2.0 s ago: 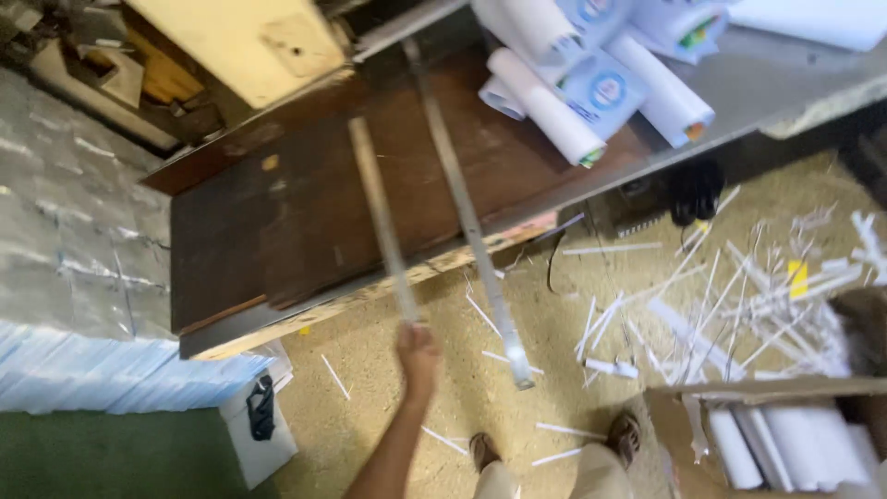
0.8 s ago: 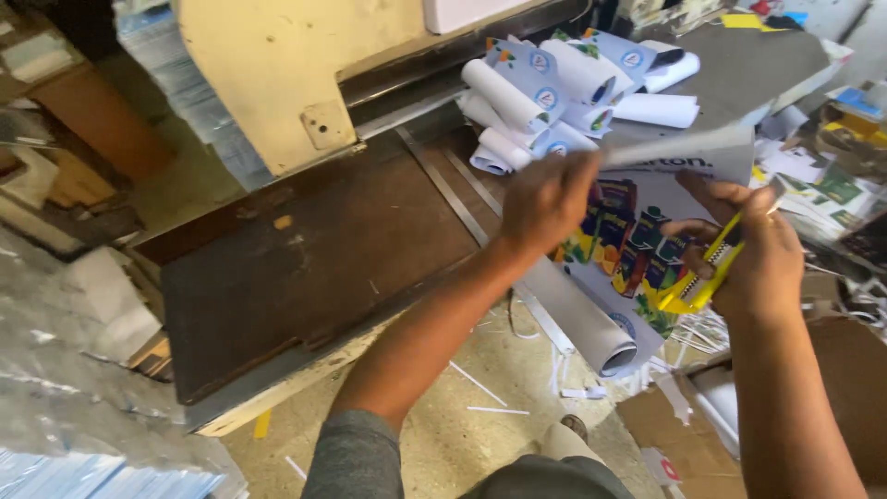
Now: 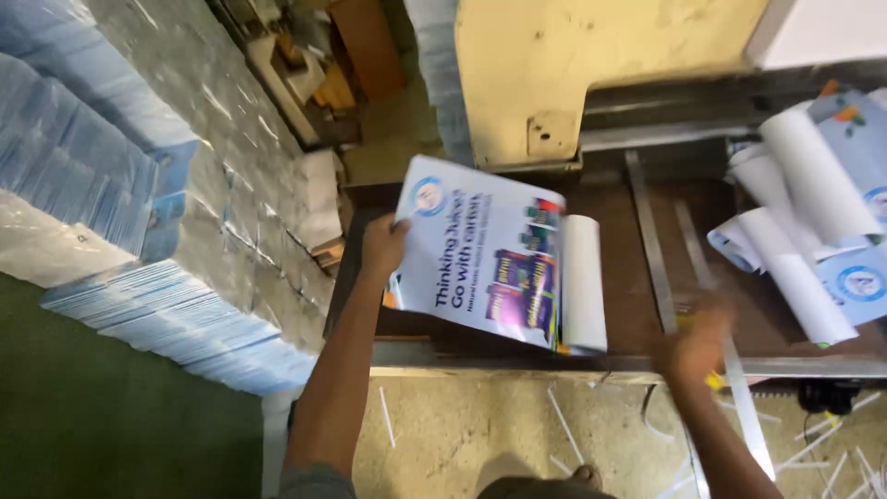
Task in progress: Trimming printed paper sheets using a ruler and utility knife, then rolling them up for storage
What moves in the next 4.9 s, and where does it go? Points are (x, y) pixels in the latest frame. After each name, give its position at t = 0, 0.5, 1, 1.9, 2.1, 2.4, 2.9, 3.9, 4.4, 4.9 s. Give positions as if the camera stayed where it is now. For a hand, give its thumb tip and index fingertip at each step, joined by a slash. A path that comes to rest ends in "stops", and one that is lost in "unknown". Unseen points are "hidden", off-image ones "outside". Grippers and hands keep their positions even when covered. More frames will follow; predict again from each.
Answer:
short steel ruler: (712, 305) (712, 305) (712, 305) (733, 306) (688, 283) (519, 296) (519, 292) (516, 298) (515, 294) (516, 291)
yellow utility knife: (700, 353) (577, 345) (631, 337) (774, 405) (725, 430) (557, 402) (522, 386) (522, 306) (524, 318) (527, 327)
printed juice poster: (492, 263) (457, 282) (460, 281) (480, 288) (480, 288) (470, 290) (448, 279) (457, 281) (456, 278) (451, 275)
left hand: (409, 223)/(404, 231) (413, 272)/(412, 250) (507, 294)/(511, 272) (525, 318)/(530, 279) (526, 312)/(532, 276) (522, 310)/(528, 279) (510, 276)/(504, 251) (513, 301)/(513, 249) stops
right hand: (666, 331)/(695, 311) (520, 332)/(528, 302) (619, 330)/(633, 327) (761, 399)/(771, 391) (702, 416)/(716, 403) (541, 393)/(555, 375) (510, 378)/(529, 361) (509, 320)/(520, 286) (512, 324)/(522, 294) (513, 335)/(524, 298)

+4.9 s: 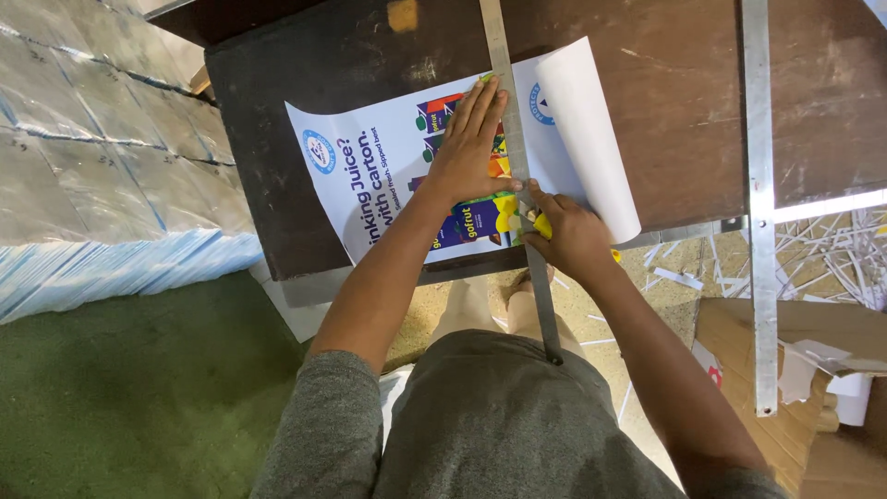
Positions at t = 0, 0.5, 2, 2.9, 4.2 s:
yellow utility knife: (545, 226) (547, 241) (558, 265) (555, 275) (553, 154)
left hand: (524, 188)/(503, 92) (524, 191)/(502, 92) (525, 194)/(501, 91) (523, 200)/(500, 92) (511, 150)/(499, 94)
right hand: (526, 239)/(534, 181) (524, 243)/(536, 212) (532, 258)/(542, 242) (524, 266)/(542, 251) (538, 176)/(537, 151)

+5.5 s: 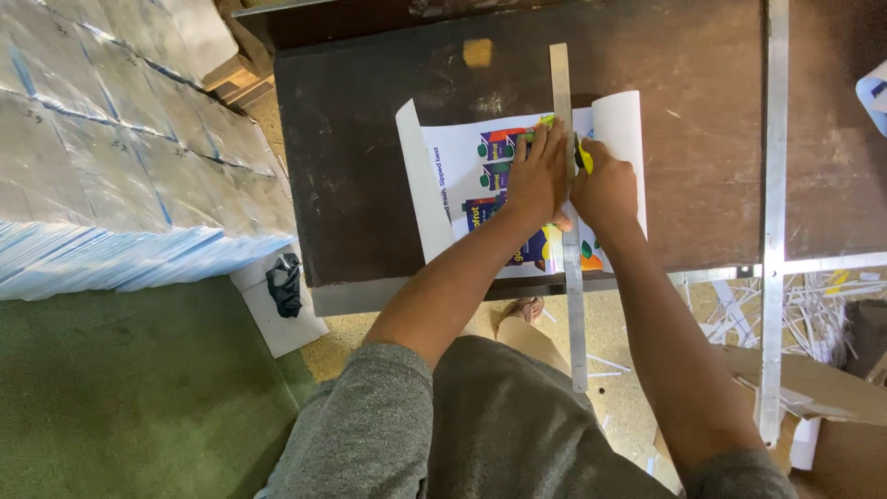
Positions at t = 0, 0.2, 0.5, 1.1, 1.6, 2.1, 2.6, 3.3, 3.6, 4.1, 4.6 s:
short steel ruler: (570, 222) (570, 222) (570, 218) (567, 222) (569, 226) (573, 242) (576, 247) (590, 196) (738, 163) (749, 146) (749, 146)
yellow utility knife: (585, 159) (587, 193) (593, 258) (594, 309) (705, 258) (746, 270) outside (637, 317) (750, 279) (681, 194) (737, 189)
printed juice poster: (485, 194) (484, 195) (482, 193) (481, 194) (481, 200) (481, 201) (485, 203) (496, 209) (495, 204) (486, 199) (471, 196)
curled poster offcut: hidden hidden hidden (616, 187) (616, 187) (674, 197) outside hidden hidden hidden hidden
left hand: (567, 231)/(565, 135) (563, 229)/(565, 133) (561, 222)/(564, 132) (560, 231)/(558, 135) (557, 228)/(562, 141) (564, 230)/(560, 150) (570, 225)/(564, 145) (567, 212)/(551, 157) (568, 235)/(560, 161) (559, 234)/(560, 167) (518, 183)/(530, 155)
right hand: (586, 170)/(584, 145) (589, 204)/(587, 178) (589, 267)/(589, 238) (590, 316)/(586, 289) (653, 261)/(685, 243) (652, 264)/(684, 256) outside (607, 314)/(627, 308) (714, 276)/(747, 283) (649, 206)/(704, 195) (510, 229)/(531, 185)

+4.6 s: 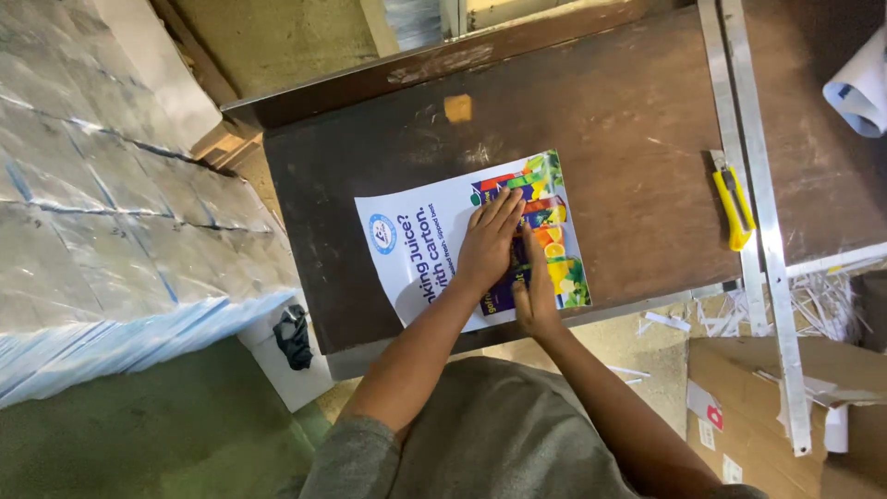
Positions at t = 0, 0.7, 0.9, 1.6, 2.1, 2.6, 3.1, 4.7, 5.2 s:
printed juice poster: (474, 247) (481, 248) (472, 249) (473, 266) (469, 259) (475, 247) (463, 232) outside outside
left hand: (517, 226)/(525, 199) (536, 234)/(548, 208) (525, 229)/(545, 208) (533, 206)/(557, 164) (534, 200)/(554, 157) (550, 251)/(575, 224) (570, 322)/(587, 306) unknown
right hand: (518, 276)/(531, 230) (525, 299)/(531, 249) (567, 281)/(573, 234) (539, 228)/(548, 197) (559, 271)/(564, 238) (578, 314)/(583, 285) (583, 251)/(586, 267) outside (767, 349)/(797, 336)

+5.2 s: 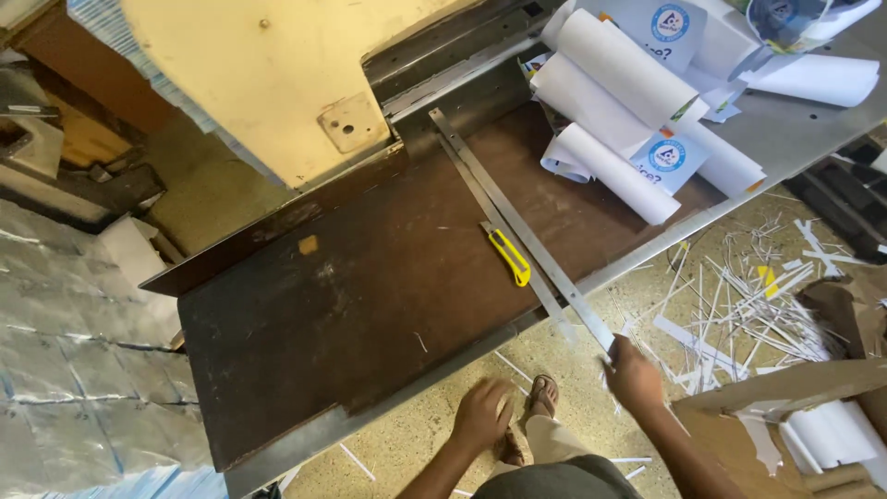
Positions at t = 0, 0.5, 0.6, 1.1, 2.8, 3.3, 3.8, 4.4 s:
short steel ruler: (504, 236) (506, 232) (500, 232) (536, 208) hidden hidden (587, 219) (587, 219)
long steel ruler: (534, 247) (575, 235) (580, 219) (610, 225) stops
long printed juice poster: hidden hidden hidden hidden (825, 449) outside outside (411, 297)
left hand: (509, 398)/(516, 382) (556, 320)/(545, 326) (567, 314)/(558, 321) (574, 296)/(582, 294) unknown
right hand: (595, 360)/(612, 341) (622, 354)/(639, 351) (627, 338)/(647, 327) (721, 444)/(749, 428) (826, 452)/(838, 461) outside (832, 363)/(832, 334) (456, 358)/(451, 314)

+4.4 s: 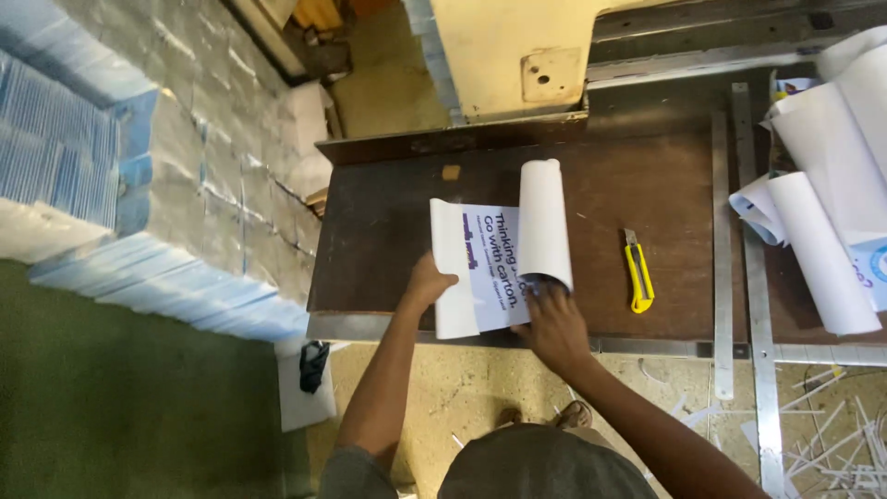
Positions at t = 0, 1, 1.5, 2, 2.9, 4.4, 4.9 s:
yellow utility knife: (638, 273) (638, 273) (638, 273) (666, 278) (718, 288) hidden hidden
long printed juice poster: (499, 256) (553, 239) (535, 248) (502, 244) (563, 226) (587, 218) (578, 221)
left hand: (458, 284)/(445, 259) (448, 277)/(427, 234) (377, 257)/(380, 251) (489, 264)/(501, 228) (640, 297)/(613, 278) (666, 298)/(676, 251) (668, 299)/(673, 250)
right hand: (510, 329)/(526, 289) (667, 265)/(741, 249) (750, 255)/(754, 283) (666, 288)/(666, 302) (706, 317)/(723, 310) unknown

